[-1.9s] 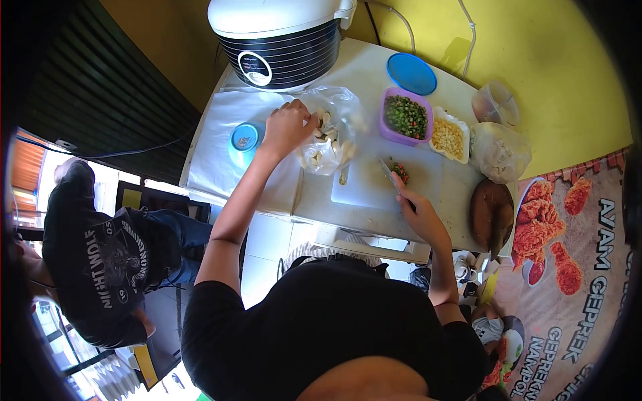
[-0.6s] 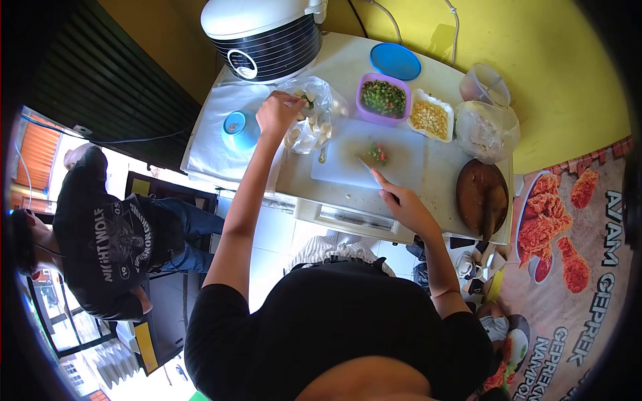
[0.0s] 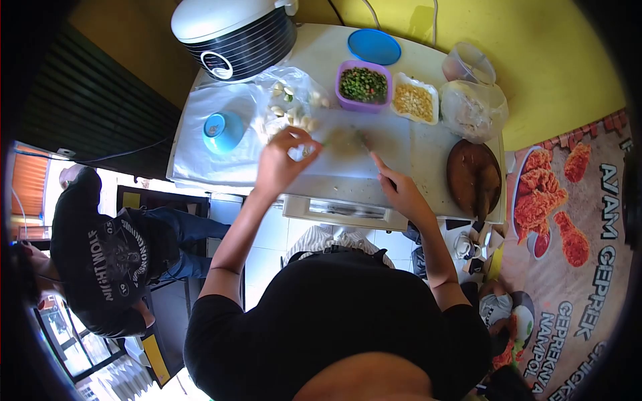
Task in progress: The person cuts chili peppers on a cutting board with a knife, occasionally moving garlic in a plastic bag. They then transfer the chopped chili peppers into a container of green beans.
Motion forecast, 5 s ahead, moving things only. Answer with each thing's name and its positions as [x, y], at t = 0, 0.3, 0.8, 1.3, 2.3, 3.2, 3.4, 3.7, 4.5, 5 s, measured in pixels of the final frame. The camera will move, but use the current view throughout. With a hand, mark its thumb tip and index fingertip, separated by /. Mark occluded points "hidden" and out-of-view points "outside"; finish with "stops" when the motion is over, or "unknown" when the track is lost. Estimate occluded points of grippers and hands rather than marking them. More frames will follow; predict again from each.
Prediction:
black-handled knife: [374, 157] [375, 161] [370, 164] [369, 161] [364, 161] [364, 180] [373, 163] [372, 153] [358, 164] [370, 161]
small green chili pepper: [323, 145] [348, 148] [351, 148] [352, 149] [350, 149] hidden hidden hidden hidden hidden
small green chili pepper: hidden hidden hidden hidden hidden [287, 97] [287, 97] [287, 97] [287, 93] [349, 152]
left hand: [317, 152]/[317, 144] [342, 154]/[339, 148] [346, 153]/[341, 148] [347, 154]/[342, 148] [345, 152]/[341, 146] [278, 112]/[278, 102] [286, 131]/[284, 113] [276, 103]/[273, 99] [284, 99]/[280, 96] [345, 157]/[341, 154]
right hand: [380, 179]/[374, 154] [378, 181]/[372, 154] [374, 185]/[368, 157] [373, 182]/[366, 155] [371, 181]/[365, 155] [370, 188]/[362, 167] [374, 175]/[369, 152] [372, 164]/[368, 140] [364, 176]/[354, 152] [371, 175]/[365, 150]

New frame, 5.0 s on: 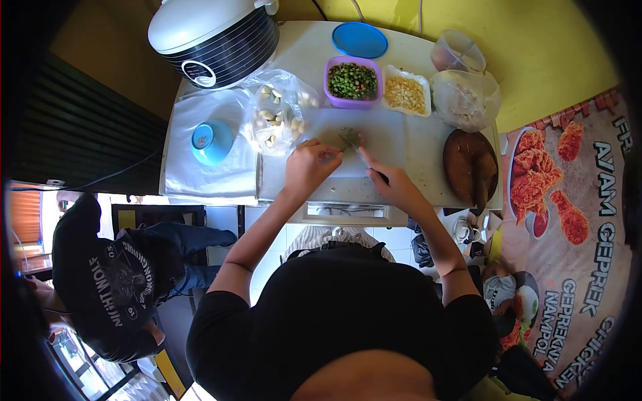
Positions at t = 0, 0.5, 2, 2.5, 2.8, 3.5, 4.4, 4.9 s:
left hand: [340, 157]/[335, 154] [342, 154]/[337, 148] [341, 154]/[336, 148] [338, 155]/[334, 148] [338, 155]/[334, 148] [336, 150]/[333, 145] [261, 116]/[260, 111] [273, 120]/[266, 117]
right hand: [368, 173]/[360, 148] [367, 178]/[358, 152] [366, 179]/[359, 154] [366, 184]/[358, 157] [364, 184]/[357, 156] [367, 187]/[361, 159] [366, 171]/[362, 142] [362, 169]/[358, 154]

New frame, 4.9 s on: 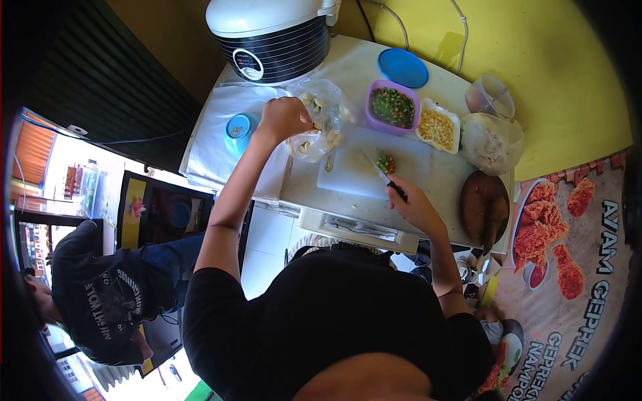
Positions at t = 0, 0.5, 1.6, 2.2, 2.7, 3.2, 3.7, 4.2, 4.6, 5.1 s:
black-handled knife: [386, 179] [385, 186] [390, 187] [385, 185] [386, 182] [384, 184] [385, 186] [399, 189] [397, 182] [390, 171]
left hand: [311, 126]/[305, 122] [310, 130]/[304, 124] [366, 173]/[362, 166] [364, 172]/[361, 166] [363, 170]/[360, 165] [364, 171]/[360, 165] [362, 169]/[359, 165] [372, 169]/[376, 156] [305, 108]/[304, 105] [315, 107]/[317, 102]
right hand: [387, 191]/[385, 176] [387, 199]/[382, 176] [392, 202]/[390, 178] [388, 207]/[385, 182] [389, 200]/[386, 175] [388, 205]/[384, 181] [389, 205]/[386, 178] [400, 203]/[403, 176] [396, 197]/[402, 171] [391, 184]/[400, 157]

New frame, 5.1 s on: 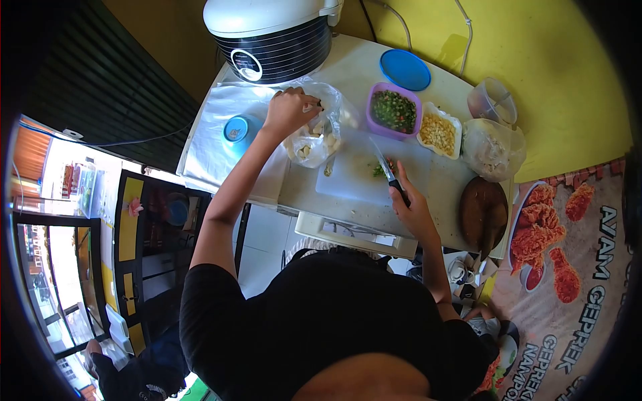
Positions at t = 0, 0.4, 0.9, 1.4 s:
black-handled knife: [390, 176] [389, 170] [382, 190] [393, 193]
small green chili pepper: [320, 105] [318, 113] [329, 129] [372, 174]
left hand: [315, 109]/[317, 104] [315, 115]/[313, 108] [323, 135]/[319, 130] [368, 178]/[360, 174]
right hand: [390, 190]/[400, 162] [390, 187]/[397, 160] [387, 205]/[382, 180] [394, 206]/[394, 182]

